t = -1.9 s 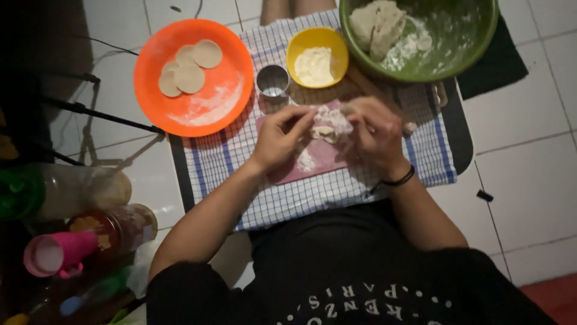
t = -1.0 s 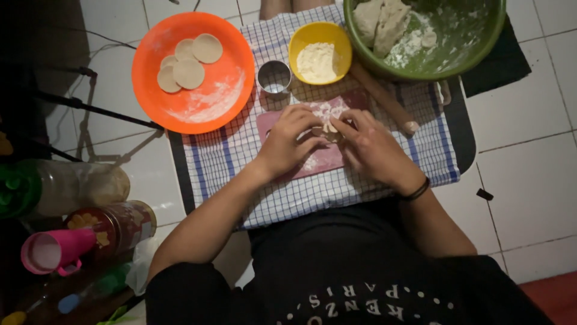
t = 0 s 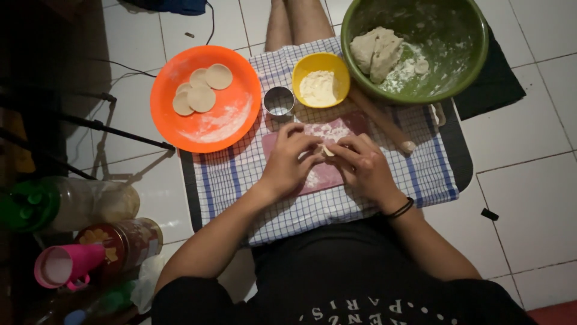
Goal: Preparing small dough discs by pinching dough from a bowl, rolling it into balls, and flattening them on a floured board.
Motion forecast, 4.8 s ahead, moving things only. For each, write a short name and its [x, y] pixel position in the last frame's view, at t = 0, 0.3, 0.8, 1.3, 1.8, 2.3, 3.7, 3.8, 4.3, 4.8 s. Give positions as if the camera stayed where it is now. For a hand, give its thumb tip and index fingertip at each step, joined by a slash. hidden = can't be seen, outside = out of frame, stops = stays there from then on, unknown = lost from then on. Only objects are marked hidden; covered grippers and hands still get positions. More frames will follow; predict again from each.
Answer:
left hand: [325, 161]/[322, 144] [321, 156]/[316, 141] [325, 157]/[323, 145] [327, 154]/[322, 148] [324, 152]/[321, 146] [323, 163]/[320, 157] [324, 155]/[323, 150] [325, 158]/[323, 151] [330, 165]/[331, 148] [323, 159]/[327, 147]

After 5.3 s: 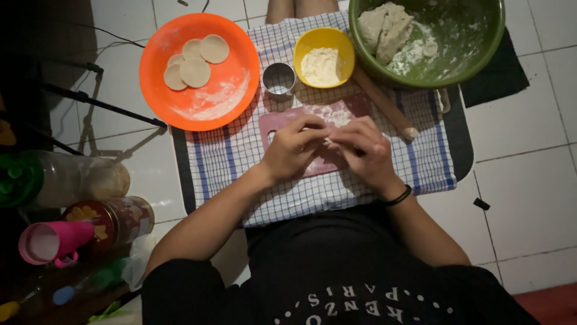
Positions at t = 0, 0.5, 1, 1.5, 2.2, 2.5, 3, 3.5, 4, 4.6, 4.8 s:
small piece of dough: [328, 141] [331, 136] [330, 133] [330, 142] [333, 137] [335, 139] [331, 133] [329, 138] [326, 129] [321, 124] [317, 90]
left hand: [325, 139]/[332, 133] [328, 144]/[332, 130] [332, 149]/[330, 127] [331, 152]/[332, 137] [334, 144]/[333, 134] [336, 145]/[333, 140] [334, 139]/[329, 135] [328, 139]/[329, 132] [329, 134]/[329, 109] [319, 126]/[321, 121] [317, 102]/[318, 89]
right hand: [333, 140]/[332, 139] [334, 136]/[332, 133] [337, 139]/[333, 137] [335, 141]/[329, 144] [328, 149]/[335, 129] [334, 146]/[336, 134] [331, 149]/[335, 134] [329, 148]/[329, 141] [348, 137]/[343, 127] [342, 145]/[343, 128] [344, 148]/[343, 131]

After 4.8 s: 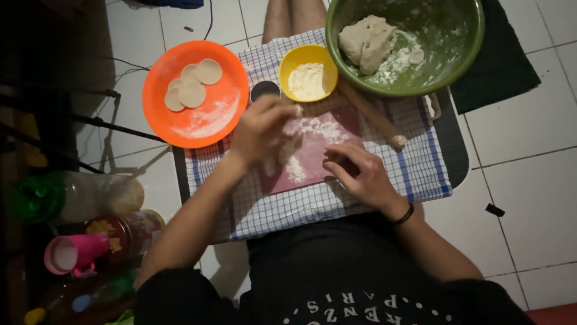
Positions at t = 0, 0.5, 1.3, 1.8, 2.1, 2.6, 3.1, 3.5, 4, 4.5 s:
small piece of dough: [297, 111] [299, 95] [302, 73] [302, 70] [302, 75] [302, 70] [311, 70] [313, 70] [314, 103] [314, 141]
left hand: [297, 122]/[297, 110] [304, 97]/[303, 90] [287, 80]/[302, 68] [298, 70]/[306, 63] [299, 81]/[301, 70] [297, 74]/[303, 71] [302, 76]/[310, 65] [301, 77]/[317, 62] [305, 79]/[307, 75] [316, 146]/[316, 133]

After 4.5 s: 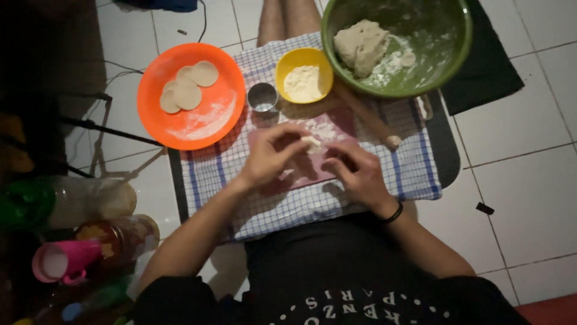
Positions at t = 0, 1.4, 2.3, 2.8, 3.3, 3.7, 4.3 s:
small piece of dough: [311, 143] [296, 140] [296, 145] [294, 147] [292, 147] [291, 142] [290, 143]
left hand: [312, 148]/[313, 135] [298, 147]/[296, 135] [298, 157]/[300, 134] [295, 150]/[298, 145] [294, 150]/[298, 144] [291, 145]/[295, 140] [289, 145]/[293, 140]
right hand: [323, 159]/[324, 145] [337, 111]/[337, 104] [317, 100]/[307, 92] [287, 93]/[283, 78] [294, 97]/[291, 88] [299, 93]/[298, 90] [300, 90]/[299, 92]

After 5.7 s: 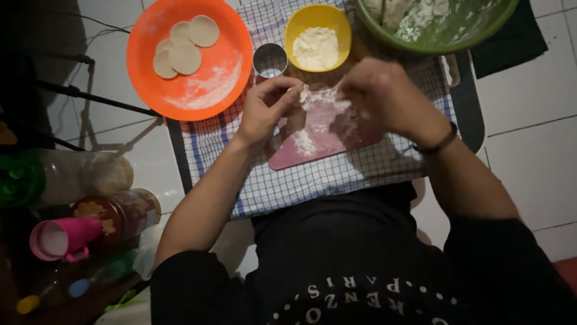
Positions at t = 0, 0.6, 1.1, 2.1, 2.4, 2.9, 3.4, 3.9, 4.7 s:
left hand: [297, 92]/[301, 88] [295, 89]/[299, 84] [299, 92]/[302, 85] [299, 90]/[301, 84] [302, 95]/[303, 85] [308, 105]/[307, 82] [310, 107]/[314, 91] [306, 99]/[307, 93] [309, 105]/[299, 78]
right hand: [346, 93]/[343, 95] [328, 96]/[325, 102] [320, 140]/[319, 135] [318, 147]/[308, 129] [337, 132]/[329, 123] [324, 94]/[311, 92] [318, 94]/[311, 96] [309, 98]/[308, 98] [311, 86]/[306, 94]

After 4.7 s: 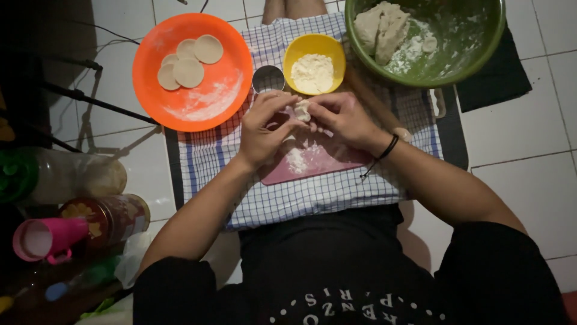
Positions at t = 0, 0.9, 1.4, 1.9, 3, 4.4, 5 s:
small piece of dough: [303, 110] [307, 112] [306, 111] [304, 114] [312, 105] [321, 108] [324, 115]
left hand: [306, 123]/[298, 98] [307, 124]/[305, 109] [303, 120]/[301, 100] [301, 119]/[301, 103] [307, 121]/[305, 106] [300, 112]/[300, 132] [297, 114]/[299, 134]
right hand: [309, 106]/[303, 113] [304, 121]/[306, 120] [310, 122]/[303, 115] [309, 120]/[301, 129] [315, 105]/[305, 114] [319, 108]/[309, 113] [327, 111]/[318, 116]

